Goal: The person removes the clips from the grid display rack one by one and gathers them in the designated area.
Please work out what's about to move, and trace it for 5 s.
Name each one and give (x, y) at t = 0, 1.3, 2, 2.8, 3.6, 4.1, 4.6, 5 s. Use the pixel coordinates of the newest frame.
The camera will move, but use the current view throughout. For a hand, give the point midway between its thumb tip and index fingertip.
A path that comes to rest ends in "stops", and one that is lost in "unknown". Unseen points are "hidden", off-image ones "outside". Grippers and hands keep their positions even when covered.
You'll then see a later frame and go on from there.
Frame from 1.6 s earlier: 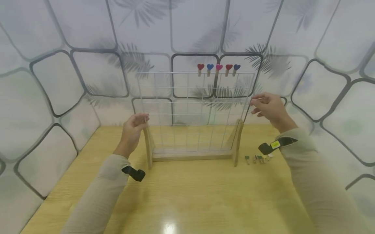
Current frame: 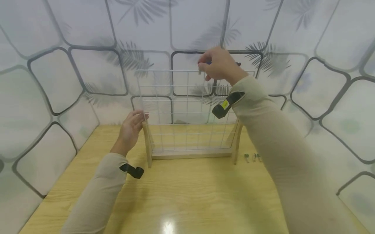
red heart clip: (200, 68) (206, 72) (243, 117) (255, 156) (248, 165) stops
right hand: (199, 64) (207, 68) (244, 115) (253, 153) (251, 155) (236, 118) (221, 80) (214, 56)

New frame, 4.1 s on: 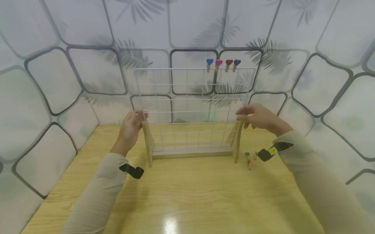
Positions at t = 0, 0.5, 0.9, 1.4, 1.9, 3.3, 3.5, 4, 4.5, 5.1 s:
light blue heart clip: (209, 64) (209, 64) (209, 64) (209, 65) (207, 58) (249, 141) (251, 149) (255, 161) stops
right hand: (236, 116) (221, 77) (213, 53) (206, 64) (207, 55) (247, 139) (249, 147) (254, 159) (254, 152) (245, 112)

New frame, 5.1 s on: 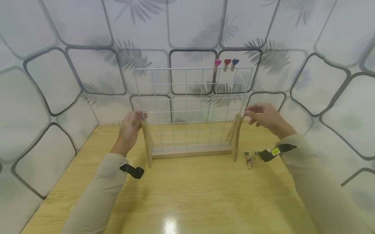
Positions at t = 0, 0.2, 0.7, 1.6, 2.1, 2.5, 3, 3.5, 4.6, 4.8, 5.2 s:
pink heart clip: (217, 64) (217, 64) (217, 64) (216, 64) (219, 72) (236, 89) (249, 115) (260, 138) (257, 163) stops
right hand: (244, 112) (240, 101) (229, 69) (217, 60) (220, 68) (235, 87) (249, 112) (259, 134) (258, 161) (259, 152) (251, 118)

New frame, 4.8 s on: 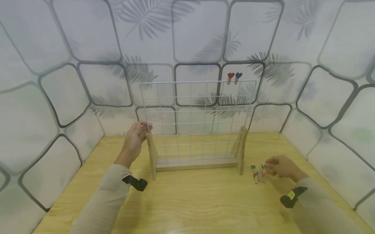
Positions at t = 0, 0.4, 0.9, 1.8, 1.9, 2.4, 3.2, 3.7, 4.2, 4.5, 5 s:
red heart clip: (230, 77) (230, 77) (230, 77) (230, 78) (227, 72) (236, 96) (265, 158) (268, 172) stops
right hand: (265, 164) (256, 128) (247, 87) (228, 76) (227, 71) (235, 94) (264, 155) (267, 171) (270, 169) (268, 146) (256, 101)

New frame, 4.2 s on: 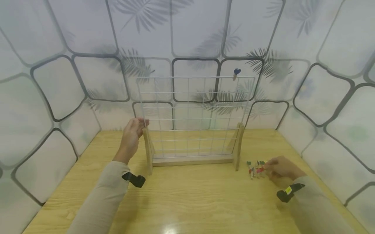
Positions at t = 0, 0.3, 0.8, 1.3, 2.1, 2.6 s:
dark blue heart clip: (236, 73) (236, 73) (236, 73) (236, 73) (242, 85) (257, 133)
right hand: (265, 166) (264, 143) (253, 99) (240, 69) (240, 82) (256, 130)

